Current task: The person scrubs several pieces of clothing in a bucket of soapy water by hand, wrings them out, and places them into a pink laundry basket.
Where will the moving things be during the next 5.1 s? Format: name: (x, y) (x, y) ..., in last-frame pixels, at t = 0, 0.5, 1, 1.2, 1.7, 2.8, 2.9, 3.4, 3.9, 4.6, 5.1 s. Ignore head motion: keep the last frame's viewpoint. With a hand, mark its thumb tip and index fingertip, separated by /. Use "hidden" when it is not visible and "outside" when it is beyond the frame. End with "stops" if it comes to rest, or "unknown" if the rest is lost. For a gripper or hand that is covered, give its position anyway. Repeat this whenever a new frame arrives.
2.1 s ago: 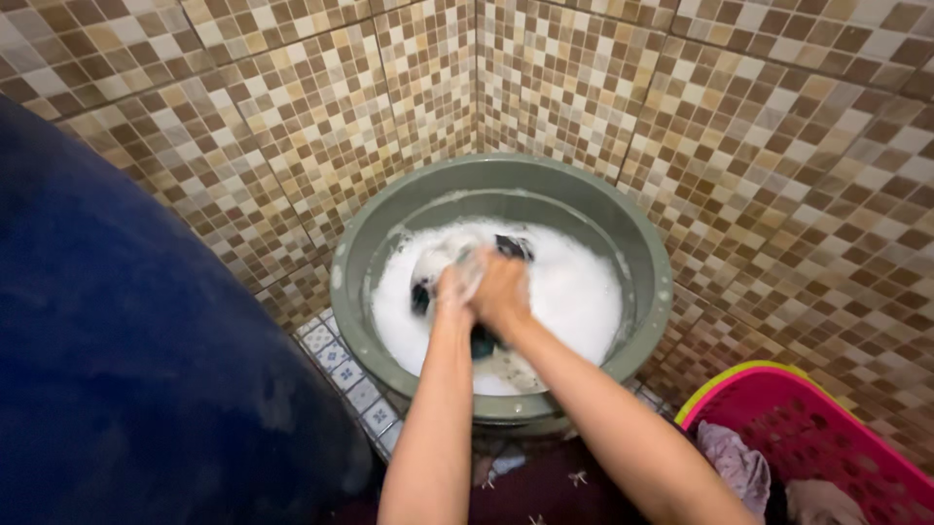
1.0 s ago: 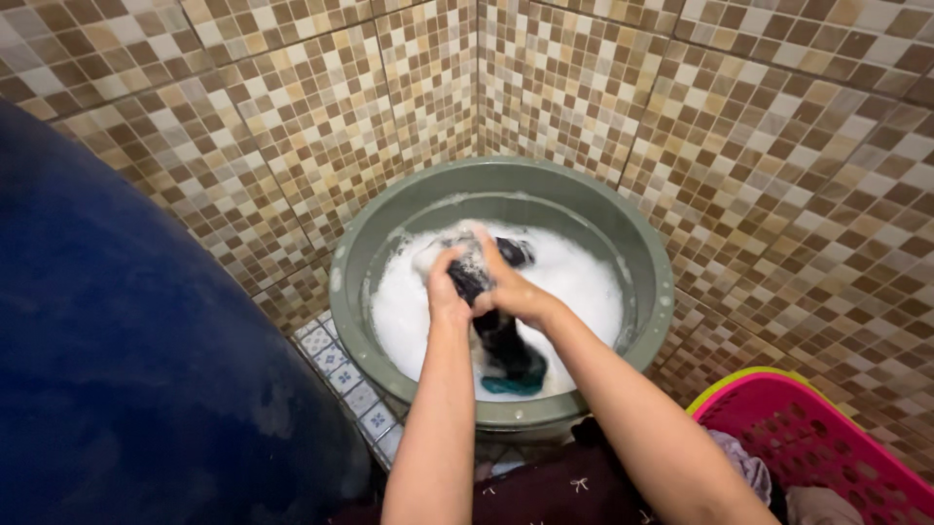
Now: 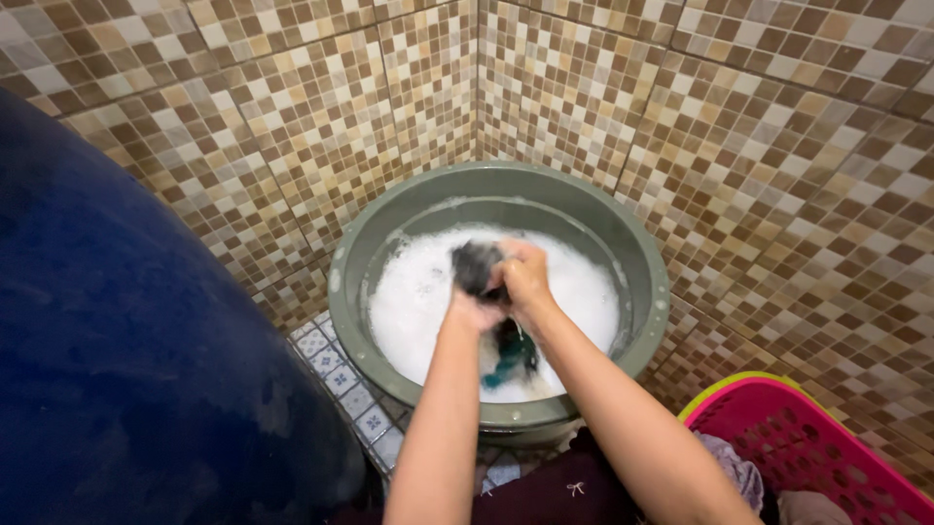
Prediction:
black and teal garment: (493, 303) (489, 302) (480, 284) (488, 297) (477, 304) (484, 316) (494, 318) (498, 269) (495, 326) (481, 286) (487, 240)
left hand: (463, 256)/(509, 268) (475, 258)/(487, 259) (477, 263)/(474, 255) (487, 269)/(487, 270) (462, 260)/(478, 262) (445, 244)/(463, 243) (447, 241)/(462, 241) (444, 151)/(470, 137) (452, 319)/(438, 311) (513, 244)/(524, 204) (503, 219)/(500, 205)
right hand: (495, 267)/(496, 238) (465, 263)/(474, 252) (494, 255)/(497, 254) (485, 287)/(486, 247) (448, 300)/(462, 278) (447, 270)/(459, 248) (465, 254)/(476, 248) (497, 198)/(493, 164) (484, 332)/(475, 322) (472, 216)/(465, 205) (514, 182)/(495, 158)

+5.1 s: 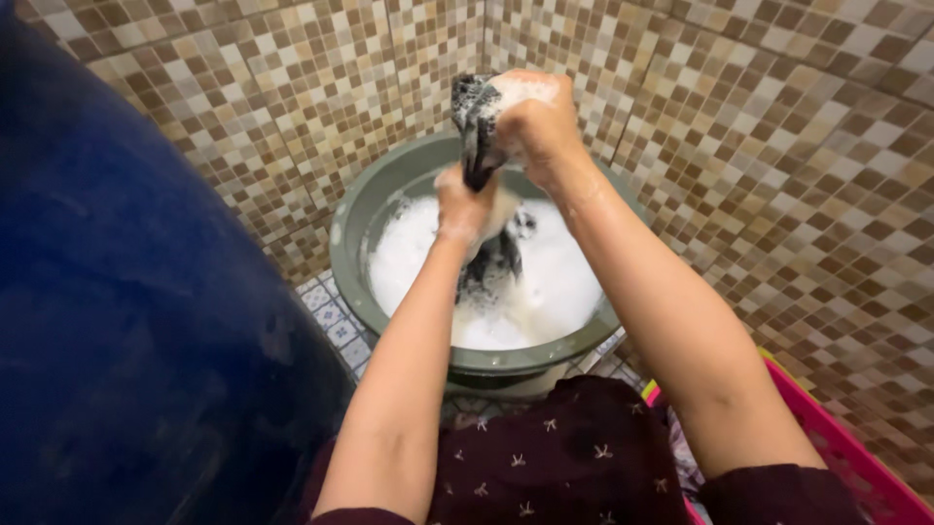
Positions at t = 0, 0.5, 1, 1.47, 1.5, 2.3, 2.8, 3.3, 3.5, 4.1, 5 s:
black and teal garment: (483, 182) (509, 166) (509, 175) (495, 192) (494, 192) (476, 212) (494, 213) (481, 220) (485, 213) (542, 198) (787, 472)
left hand: (499, 166)/(498, 154) (482, 161)/(483, 146) (476, 117)/(507, 107) (469, 121)/(458, 118) (472, 119)/(458, 117) (465, 129)/(471, 142) (446, 119)/(470, 124) (469, 157)/(460, 153) (466, 157)/(460, 157) (519, 140)/(512, 153) (787, 380)/(789, 365)
right hand: (510, 124)/(494, 100) (625, 173)/(619, 179) (541, 175)/(486, 167) (516, 201)/(492, 191) (515, 203)/(491, 197) (489, 222)/(482, 211) (520, 195)/(478, 191) (478, 250)/(486, 212) (494, 242)/(500, 195) (560, 215)/(577, 181) (811, 509)/(835, 482)

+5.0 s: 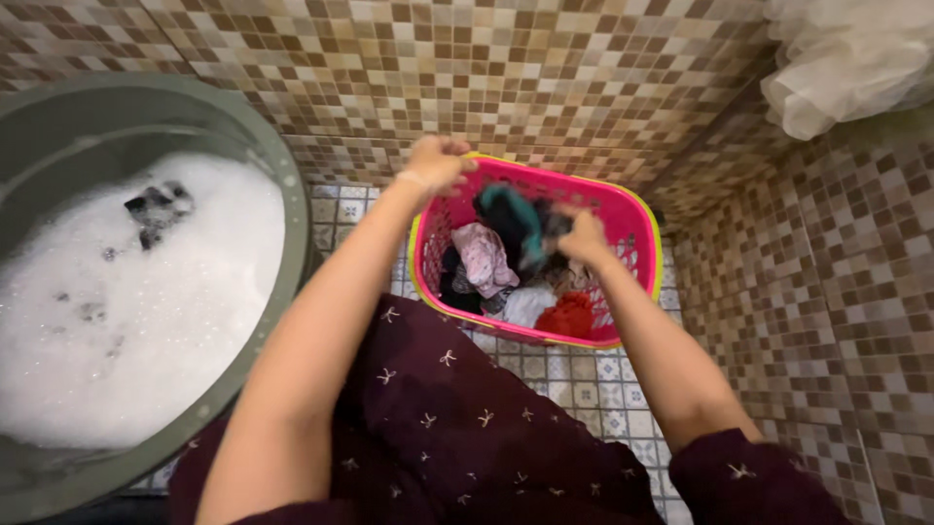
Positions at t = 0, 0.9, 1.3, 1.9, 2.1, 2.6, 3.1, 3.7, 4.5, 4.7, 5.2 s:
black shorts with brown stripe: (158, 211) (158, 211) (158, 211) (80, 247) (135, 285) (141, 289) outside outside (54, 265) (44, 257) (37, 294)
left hand: (473, 166)/(470, 150) (63, 285)/(65, 288) (40, 310)/(50, 314) (112, 312)/(88, 317) (113, 310)/(91, 318) (130, 318)/(117, 323) (107, 273)/(84, 242) outside (10, 281)/(40, 264) (54, 285)/(39, 294) outside
right hand: (547, 243)/(550, 212) (147, 215)/(140, 216) (155, 303)/(146, 296) (106, 163)/(96, 146) (177, 260)/(145, 259) (245, 337)/(220, 347) outside (151, 161)/(120, 119) (80, 113)/(59, 84) (14, 49)/(19, 40) (220, 229)/(216, 242)

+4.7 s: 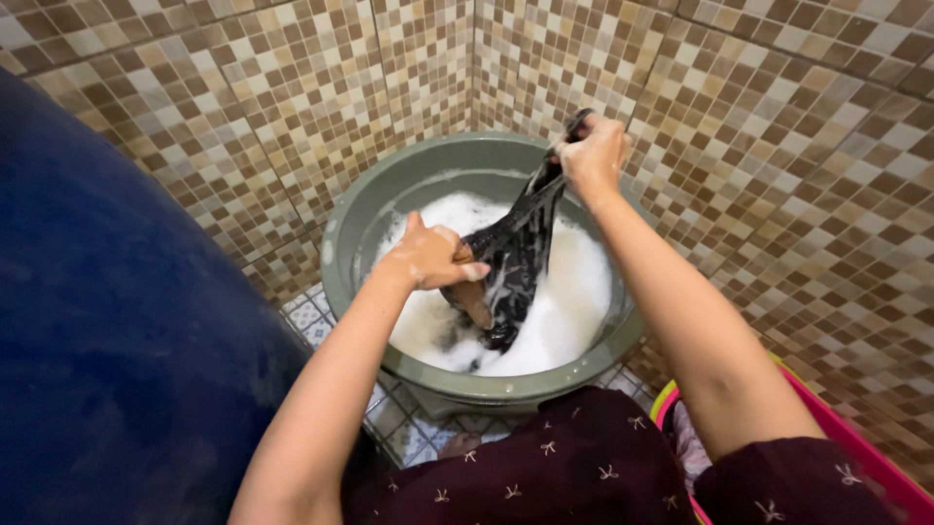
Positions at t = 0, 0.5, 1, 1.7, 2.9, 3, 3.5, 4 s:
black shorts with brown stripe: (509, 262) (465, 271) (468, 232) (471, 232) (488, 271) (495, 253) (472, 237) (493, 273)
left hand: (475, 273)/(456, 270) (412, 187)/(420, 183) (430, 146)/(449, 120) (386, 173)/(383, 157) (436, 224)/(433, 224) (457, 228)/(454, 216) (425, 157)/(419, 141) (492, 245)/(481, 220)
right hand: (562, 145)/(567, 141) (549, 293)/(536, 299) (481, 264)/(495, 246) (560, 131)/(558, 119) (559, 183)/(563, 183) (583, 182)/(576, 178) (516, 234)/(523, 167) (533, 232)/(519, 190)

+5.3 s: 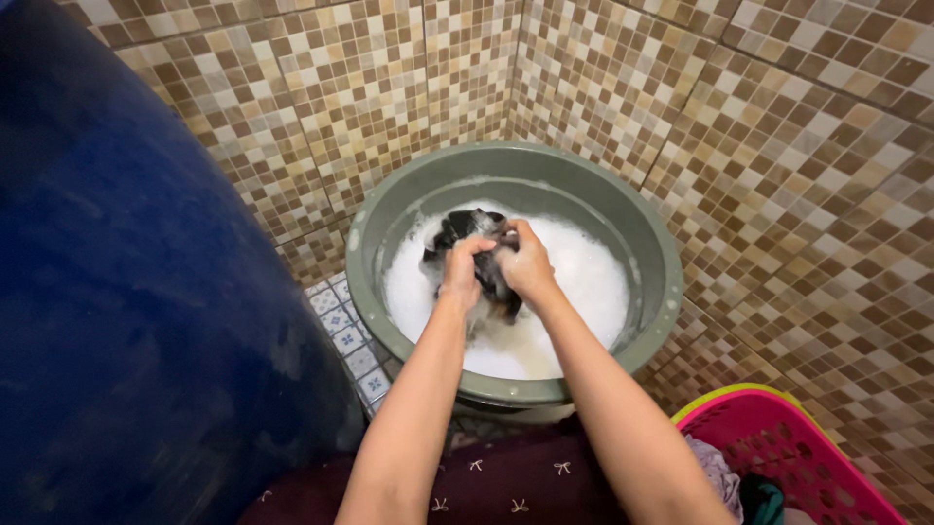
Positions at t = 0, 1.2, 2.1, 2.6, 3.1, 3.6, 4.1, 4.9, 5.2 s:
black shorts with brown stripe: (479, 260) (493, 293) (495, 307) (519, 270) (522, 287) (495, 265) (519, 279) (511, 284) (506, 269)
left hand: (487, 242)/(489, 239) (459, 219)/(483, 226) (467, 206)/(479, 215) (489, 212)/(499, 214) (505, 273)/(475, 235) (449, 187)/(438, 180) (507, 279)/(494, 260) (519, 228)/(528, 226) (476, 188)/(441, 210)
right hand: (502, 247)/(503, 222) (463, 270)/(481, 226) (479, 227)/(485, 222) (548, 228)/(577, 193) (585, 211)/(599, 191) (555, 255)/(564, 209) (569, 241)/(559, 206) (532, 191)/(536, 218) (554, 200)/(557, 203)

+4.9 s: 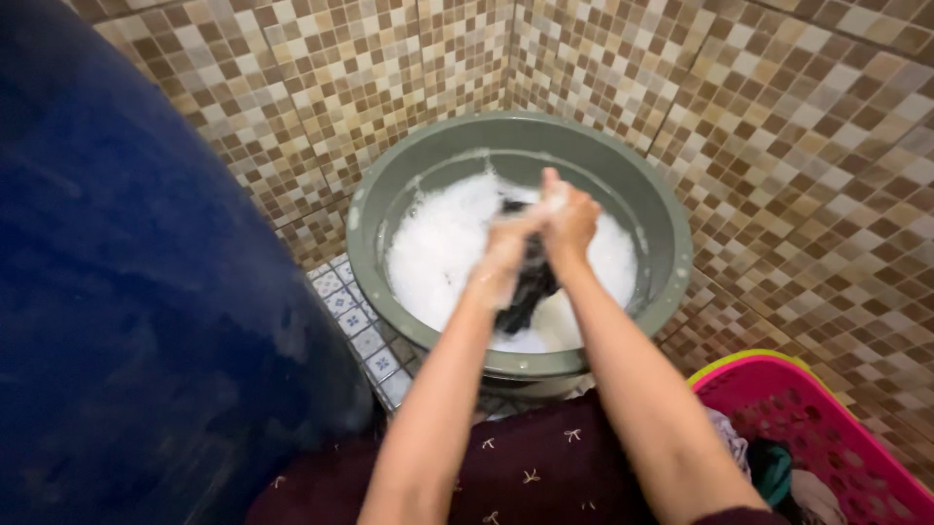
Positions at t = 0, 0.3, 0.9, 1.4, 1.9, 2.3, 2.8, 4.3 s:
black shorts with brown stripe: (524, 270) (519, 255) (477, 268) (520, 95) (492, 243) (501, 240) (523, 253) (490, 273)
left hand: (532, 213)/(541, 210) (488, 173)/(452, 195) (462, 216)/(438, 196) (451, 75)/(432, 22) (466, 310)/(468, 299) (478, 216)/(461, 211) (538, 220)/(528, 257) (485, 221)/(492, 226)
right hand: (545, 175)/(549, 203) (568, 184)/(571, 187) (562, 279)/(550, 252) (600, 51)/(594, 30) (495, 310)/(490, 284) (515, 256)/(507, 239) (550, 215)/(543, 217) (464, 275)/(485, 239)

